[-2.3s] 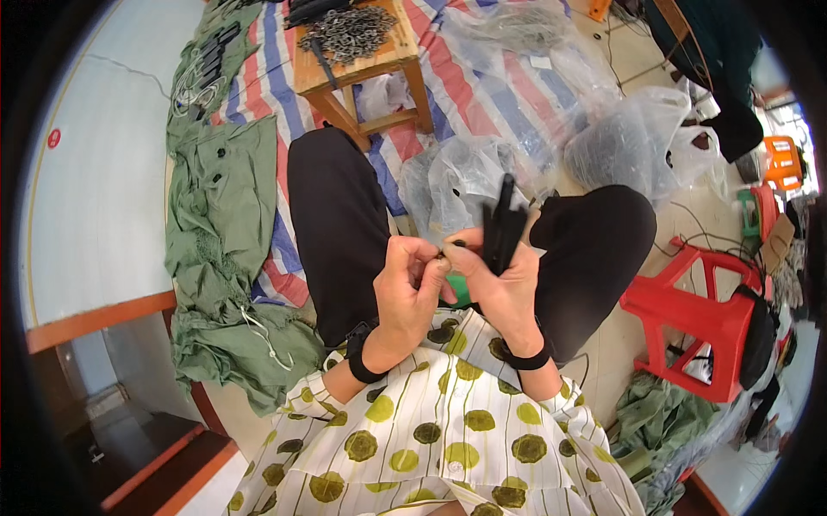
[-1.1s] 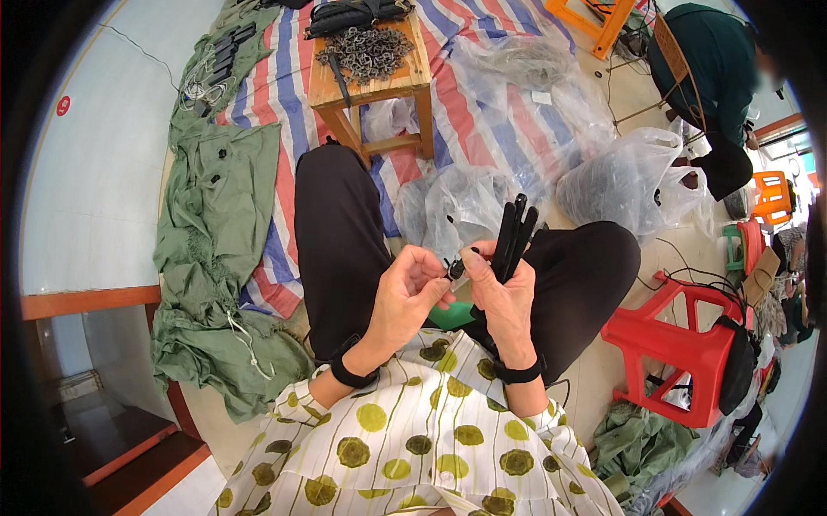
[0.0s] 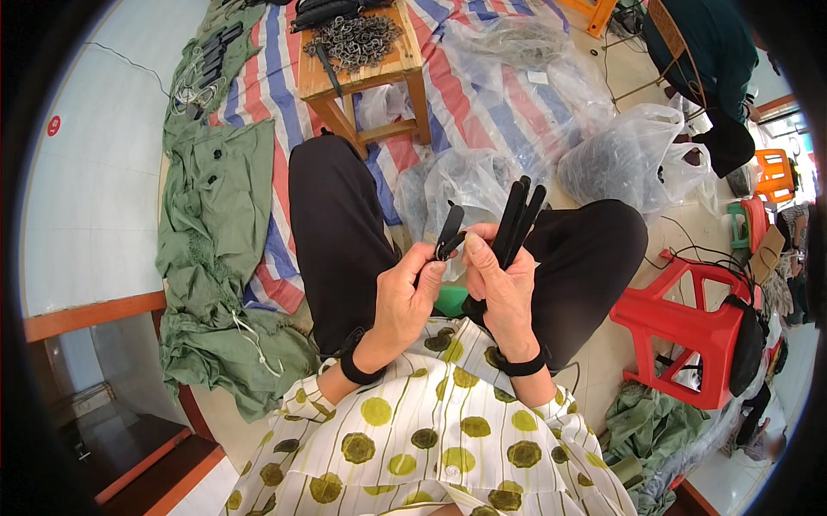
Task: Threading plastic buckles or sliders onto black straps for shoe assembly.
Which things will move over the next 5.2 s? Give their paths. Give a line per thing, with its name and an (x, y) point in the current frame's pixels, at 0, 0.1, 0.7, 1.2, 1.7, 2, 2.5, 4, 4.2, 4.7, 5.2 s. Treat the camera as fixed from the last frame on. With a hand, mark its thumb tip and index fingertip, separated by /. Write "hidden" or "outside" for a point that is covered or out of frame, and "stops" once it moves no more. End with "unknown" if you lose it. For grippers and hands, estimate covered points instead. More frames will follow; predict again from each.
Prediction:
bundle of black straps: (512, 232) (514, 232) (511, 232) (489, 237) (491, 236) (489, 235) (489, 237) (505, 232) (509, 227) (512, 225) (503, 218)
black strap with metal buckle: (448, 237) (448, 238) (449, 237) (450, 242) (448, 241) (443, 245) (439, 247) (449, 265) (442, 247) (465, 258) (458, 252)
left hand: (442, 260)/(445, 258) (442, 261)/(445, 259) (442, 259)/(445, 252) (439, 258)/(445, 244) (437, 257)/(444, 241) (450, 261)/(444, 244) (445, 260)/(437, 248) (442, 274)/(448, 262) (428, 262)/(441, 246) (462, 275)/(470, 288) (449, 273)/(459, 285)
right hand: (474, 239)/(465, 235) (479, 237)/(469, 235) (478, 239)/(466, 240) (456, 249)/(453, 262) (454, 252)/(451, 260) (453, 249)/(451, 257) (457, 253)/(451, 258) (465, 246)/(469, 238) (498, 221)/(477, 234) (482, 228)/(477, 236) (475, 230)/(465, 242)

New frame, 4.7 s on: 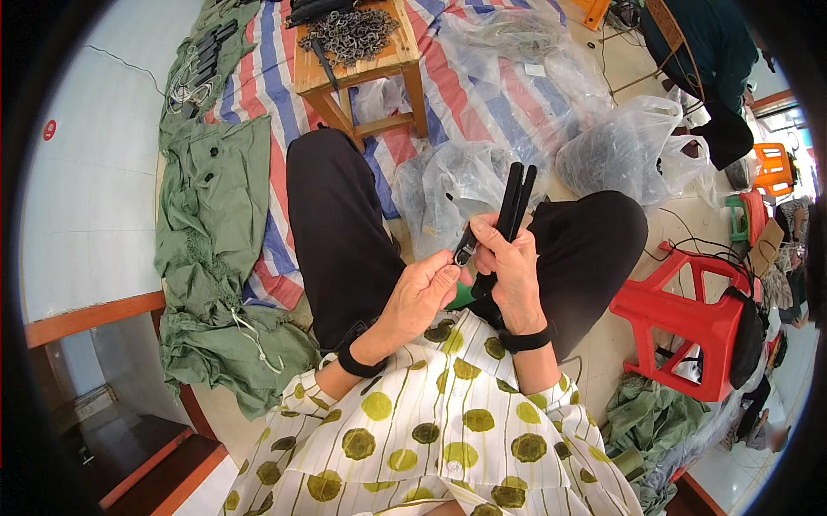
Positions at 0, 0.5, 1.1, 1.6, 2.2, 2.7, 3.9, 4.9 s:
bundle of black straps: (510, 215) (501, 208) (506, 218) (492, 230) (500, 223) (495, 222) (453, 243) (501, 208)
black strap with metal buckle: (464, 249) (457, 243) (312, 170) hidden hidden hidden hidden hidden
single black strap: hidden hidden hidden hidden hidden hidden (428, 254) (466, 223)
left hand: (461, 266)/(469, 280) (448, 264)/(458, 276) (323, 178)/(325, 177) (292, 150)/(302, 138) (461, 263)/(458, 239) (471, 254)/(465, 245) (425, 232)/(425, 211) (350, 72)/(345, 62)
right hand: (481, 219)/(475, 227) (473, 220)/(463, 233) (485, 222)/(475, 230) (490, 206)/(470, 204) (496, 209)/(472, 202) (485, 212)/(462, 213) (440, 266)/(438, 238) (472, 219)/(467, 223)

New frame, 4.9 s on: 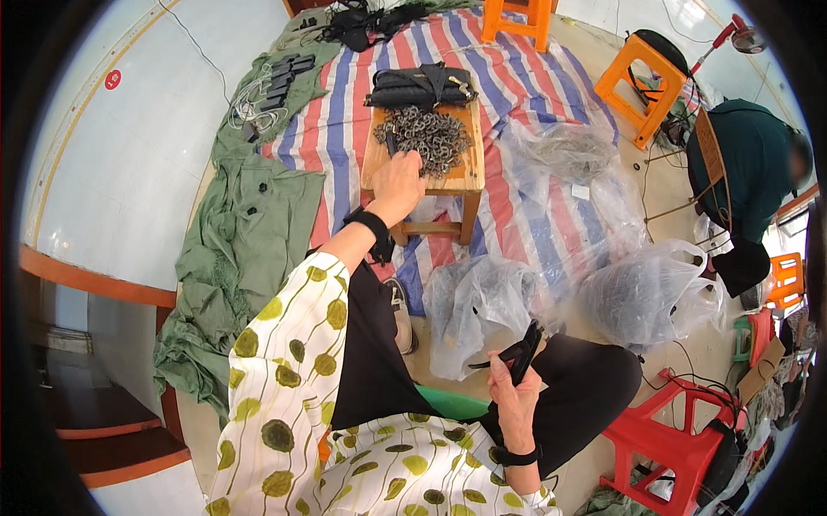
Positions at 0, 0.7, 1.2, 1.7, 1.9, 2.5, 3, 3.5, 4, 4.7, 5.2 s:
bundle of black straps: (523, 356) (501, 360) (516, 359) (488, 360) (487, 357) (503, 387) (509, 386) (500, 382) (500, 382) (501, 381) (494, 378)
single black strap: (491, 362) (479, 364) (476, 366) (475, 350) (446, 349) (469, 358) (465, 359) (450, 352) (457, 363) (456, 370) (456, 361)
small metal buckle: hidden (401, 142) hidden hidden hidden (459, 388) (463, 389) (450, 392) (448, 391) (453, 392) (450, 383)
left hand: (419, 180)/(417, 167) (402, 149)/(400, 142) (460, 285)/(463, 290) (434, 384)/(432, 385) (419, 385)/(418, 384) (453, 393)/(453, 388) (452, 392)/(457, 386) (441, 389)/(444, 384) (448, 392)/(451, 386) (451, 395)/(455, 383) (447, 386)/(454, 378)
right hand: (497, 362)/(492, 361) (474, 367)/(471, 366) (496, 357)/(485, 354) (462, 375)/(454, 379) (463, 367)/(453, 372) (473, 394)/(465, 383) (485, 391)/(476, 388) (470, 390)/(463, 385) (460, 393)/(462, 380) (463, 391)/(467, 382) (457, 387)/(458, 383)

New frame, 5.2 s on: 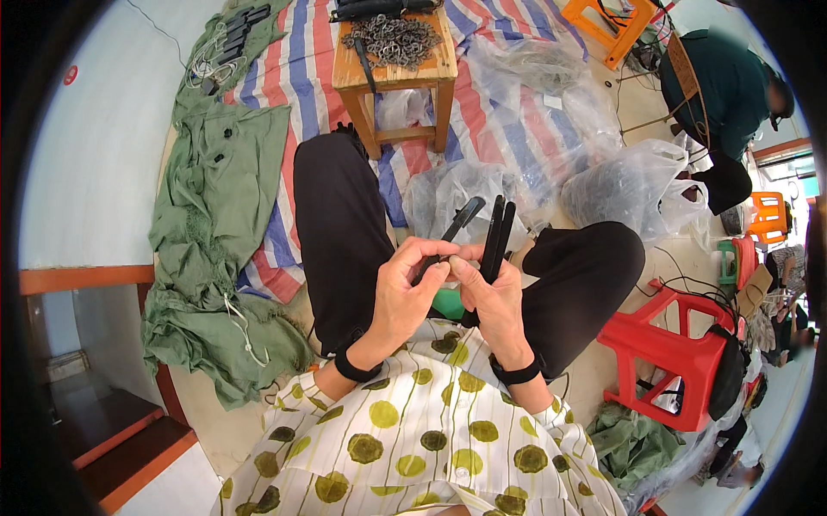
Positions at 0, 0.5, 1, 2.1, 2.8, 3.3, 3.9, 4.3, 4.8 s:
bundle of black straps: (495, 248) (554, 239) (509, 242) (560, 241) (509, 248) (520, 253) (505, 255) (495, 256) (498, 256)
single black strap: (451, 233) (472, 245) (460, 252) (486, 283) (464, 276) (475, 296) (460, 285) stops
small metal buckle: (447, 259) (512, 237) (471, 259) (525, 246) (481, 264) (500, 275) (476, 275) (475, 272) (470, 279)
left hand: (445, 263)/(451, 254) (447, 280)/(454, 247) (451, 272)/(454, 249) (467, 295)/(477, 279) (448, 285)/(455, 275) (459, 303)/(464, 297) (447, 296)/(450, 289) stops
right hand: (456, 261)/(456, 260) (527, 238)/(515, 240) (483, 257)/(476, 261) (541, 245)/(530, 247) (498, 256)/(488, 261) (513, 267)/(505, 269) (488, 265)/(484, 275) stops

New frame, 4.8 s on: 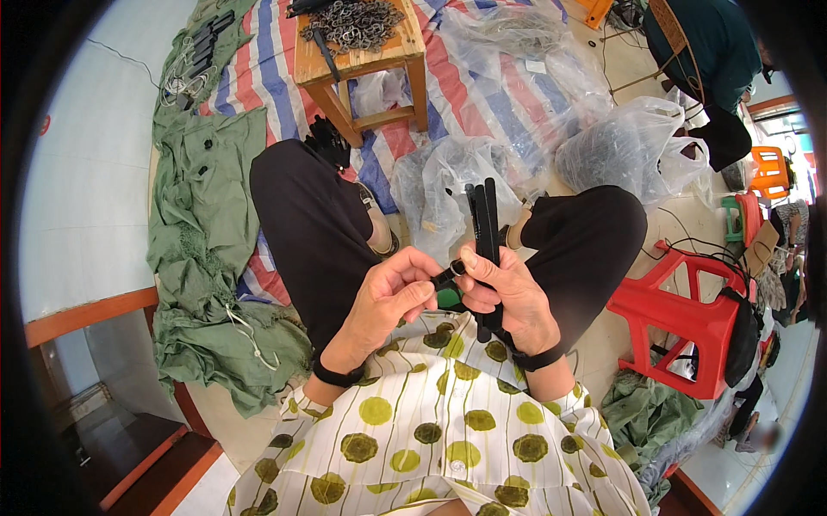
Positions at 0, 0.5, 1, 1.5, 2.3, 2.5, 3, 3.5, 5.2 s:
bundle of black straps: (486, 240) (467, 248) (488, 237) (486, 240) (496, 234) (487, 231) (496, 233) (499, 235) (491, 229)
single black strap: (446, 276) (446, 274) (427, 279) (423, 275) (430, 272) (427, 270) (436, 275) (435, 273) (431, 289)
small metal buckle: (457, 267) (441, 277) (441, 268) (437, 266) (441, 264) (441, 259) (447, 265) stops
left hand: (434, 286)/(438, 275) (435, 282)/(446, 252) (443, 281)/(434, 258) (437, 272)/(430, 265) (439, 270)/(430, 266) (441, 268)/(429, 265) (446, 273)/(444, 260) (444, 275)/(438, 263) (430, 269)/(451, 281)
right hand: (474, 252)/(466, 263) (465, 257)/(456, 265) (453, 254)/(453, 263) (446, 260)/(453, 264) (461, 249)/(462, 258) (459, 244)/(458, 254) (456, 248)/(471, 256) (467, 246)/(468, 263) (451, 245)/(454, 251)

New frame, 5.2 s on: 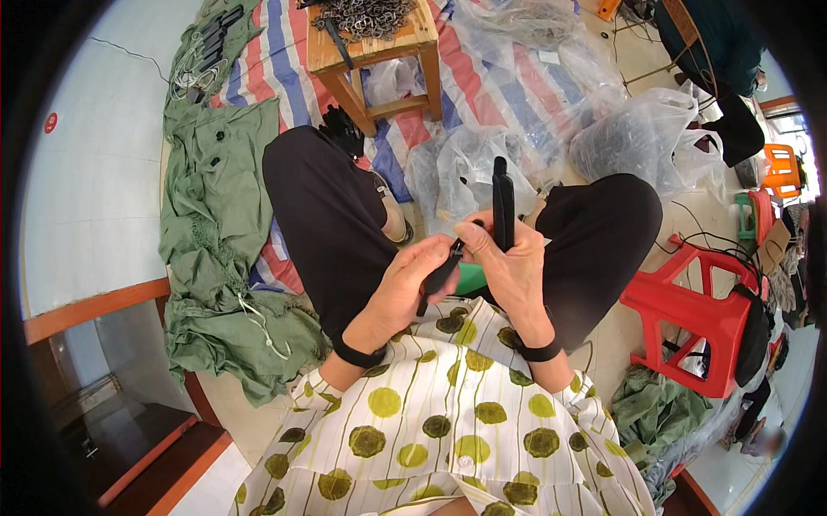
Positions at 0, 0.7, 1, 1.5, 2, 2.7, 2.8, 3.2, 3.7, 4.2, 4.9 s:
single black strap: (442, 270) (464, 244) (463, 244) (462, 245) (456, 243) (459, 236) (459, 235) (456, 238) (449, 243) (439, 242) (441, 237)
left hand: (442, 250)/(462, 262) (459, 260)/(453, 252) (457, 262)/(451, 254) (457, 261)/(453, 255) (449, 257)/(444, 252) (454, 257)/(448, 251) (450, 256)/(444, 250) (447, 255)/(440, 253) (445, 249)/(435, 245) (444, 248)/(436, 239) (447, 246)/(429, 230)
right hand: (463, 225)/(466, 232) (478, 218)/(469, 227) (472, 220)/(467, 226) (477, 217)/(468, 229) (466, 225)/(460, 226) (466, 232)/(463, 225) (468, 227)/(463, 223) (464, 233)/(463, 228) (459, 241)/(465, 230) (457, 242)/(457, 236) (473, 227)/(476, 213)

